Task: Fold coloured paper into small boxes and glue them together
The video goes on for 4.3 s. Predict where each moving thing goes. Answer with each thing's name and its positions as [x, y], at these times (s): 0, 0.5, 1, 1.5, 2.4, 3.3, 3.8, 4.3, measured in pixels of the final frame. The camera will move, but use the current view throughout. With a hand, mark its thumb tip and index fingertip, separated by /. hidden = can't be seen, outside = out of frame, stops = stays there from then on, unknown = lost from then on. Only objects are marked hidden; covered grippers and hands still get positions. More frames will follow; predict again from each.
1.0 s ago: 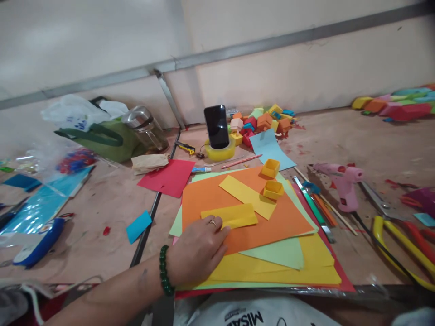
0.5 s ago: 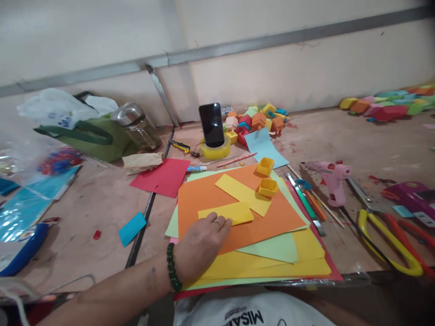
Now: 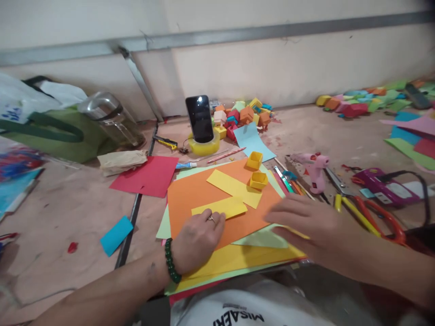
yellow paper strip: [220, 210] [219, 211] [220, 214] [221, 220] [221, 217] stops
left hand: [216, 223]/[225, 216] [189, 241]/[206, 228] [207, 221]/[204, 222] [209, 197]/[205, 171] [211, 231]/[211, 228] [201, 225]/[202, 235] [200, 227]/[204, 231] [199, 236]/[214, 230]

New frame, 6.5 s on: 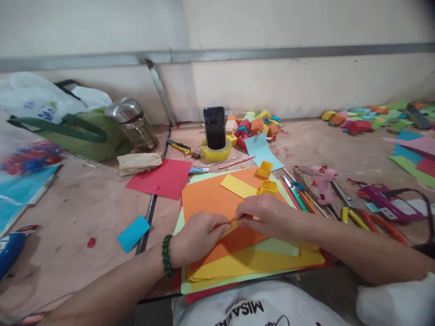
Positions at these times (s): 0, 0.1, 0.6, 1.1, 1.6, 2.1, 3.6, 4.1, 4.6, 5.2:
yellow paper strip: [230, 226] [225, 236] [227, 224] [224, 224] [225, 230] [224, 229] [234, 211] [239, 191] [240, 194] [229, 208]
left hand: [227, 223]/[225, 234] [229, 217]/[225, 234] [240, 205]/[235, 213] [241, 208]/[233, 212] [244, 210]/[237, 214] [239, 207]/[233, 214] [241, 211]/[235, 219] [242, 212]/[237, 218] [248, 216]/[240, 218] [239, 207]/[229, 213]
right hand: [238, 216]/[240, 219] [234, 209]/[234, 204] [230, 196]/[231, 189] [230, 201]/[229, 192] [228, 201]/[231, 188] [230, 200]/[233, 183] [242, 182]/[246, 168] [228, 205]/[228, 186] [247, 193]/[244, 178] [224, 213]/[219, 184]

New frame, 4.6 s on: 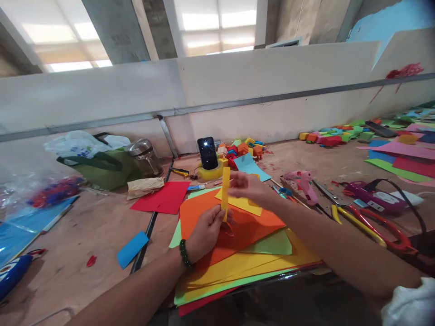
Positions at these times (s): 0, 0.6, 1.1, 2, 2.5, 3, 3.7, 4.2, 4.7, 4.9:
yellow paper strip: [226, 193] [219, 209] [206, 193] [209, 189] [208, 190] [213, 186] [228, 192] [231, 199] [235, 212] [228, 223]
left hand: [232, 208]/[231, 219] [224, 202]/[220, 215] [218, 199]/[217, 203] [220, 202]/[218, 208] [221, 202]/[220, 206] [223, 202]/[218, 211] [225, 210]/[228, 219] [227, 210]/[228, 219] [225, 206]/[224, 220] [225, 206]/[221, 220]
right hand: [229, 188]/[229, 181] [216, 215]/[211, 191] [223, 210]/[216, 216] [217, 206]/[223, 210] [217, 207]/[223, 197] [219, 203]/[225, 197] [218, 207]/[222, 210] [218, 208]/[223, 213] [223, 211]/[221, 214] [225, 214]/[220, 219]

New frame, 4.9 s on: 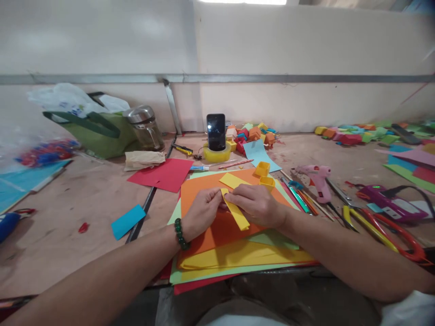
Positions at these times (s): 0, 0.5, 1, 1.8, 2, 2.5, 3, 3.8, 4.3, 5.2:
yellow paper strip: [235, 210] [226, 212] [227, 194] [228, 193] [229, 190] [217, 179] [242, 193] [243, 199] [239, 214] [222, 207]
left hand: [234, 191]/[226, 205] [230, 193]/[229, 199] [229, 196]/[234, 204] [230, 200]/[235, 211] [226, 187]/[232, 188] [224, 190]/[226, 202] [224, 197]/[221, 210] [227, 200]/[225, 213] [225, 198]/[224, 217] [225, 194]/[229, 209]
right hand: [233, 200]/[226, 204] [233, 202]/[224, 203] [230, 191]/[229, 194] [225, 196]/[231, 199] [231, 182]/[238, 186] [223, 194]/[227, 192] [231, 195]/[229, 196] [234, 195]/[228, 196] [238, 207]/[223, 204] [230, 195]/[228, 192]

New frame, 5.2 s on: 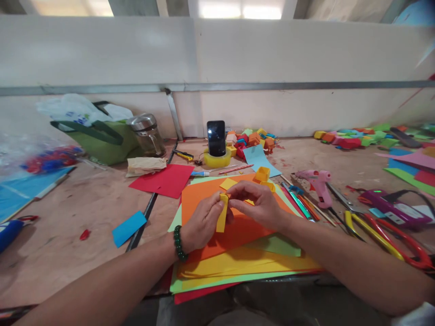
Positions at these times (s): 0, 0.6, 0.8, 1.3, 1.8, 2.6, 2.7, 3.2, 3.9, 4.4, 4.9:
yellow paper strip: [222, 213] [235, 187] [235, 188] [234, 190] [233, 215] [228, 219] [228, 218] [227, 203] [221, 188] [242, 201] [233, 209]
left hand: [225, 200]/[229, 215] [230, 200]/[229, 215] [232, 208]/[229, 218] [230, 208]/[232, 218] [233, 201]/[227, 213] [228, 208]/[228, 217] [230, 206]/[231, 217] [232, 207]/[232, 218] [226, 198]/[224, 211] [223, 205]/[218, 217] [231, 197]/[230, 213]
right hand: [230, 201]/[228, 198] [232, 198]/[232, 205] [230, 197]/[231, 201] [228, 200]/[230, 204] [235, 209]/[225, 207] [230, 202]/[233, 207] [231, 200]/[234, 207] [228, 200]/[233, 205] [224, 199]/[229, 198] [234, 201]/[230, 205] [242, 206]/[228, 210]

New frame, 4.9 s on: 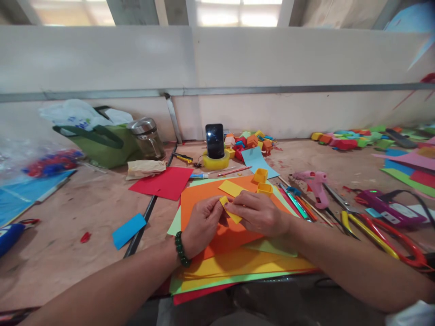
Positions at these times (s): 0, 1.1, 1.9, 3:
yellow paper strip: [230, 210] [226, 203] [225, 199] [224, 205]
left hand: [229, 198]/[228, 214] [228, 206]/[228, 220] [223, 209]/[224, 218] [225, 202]/[224, 218]
right hand: [239, 207]/[226, 211] [227, 201]/[232, 205] [224, 206]/[227, 203] [235, 208]/[224, 206]

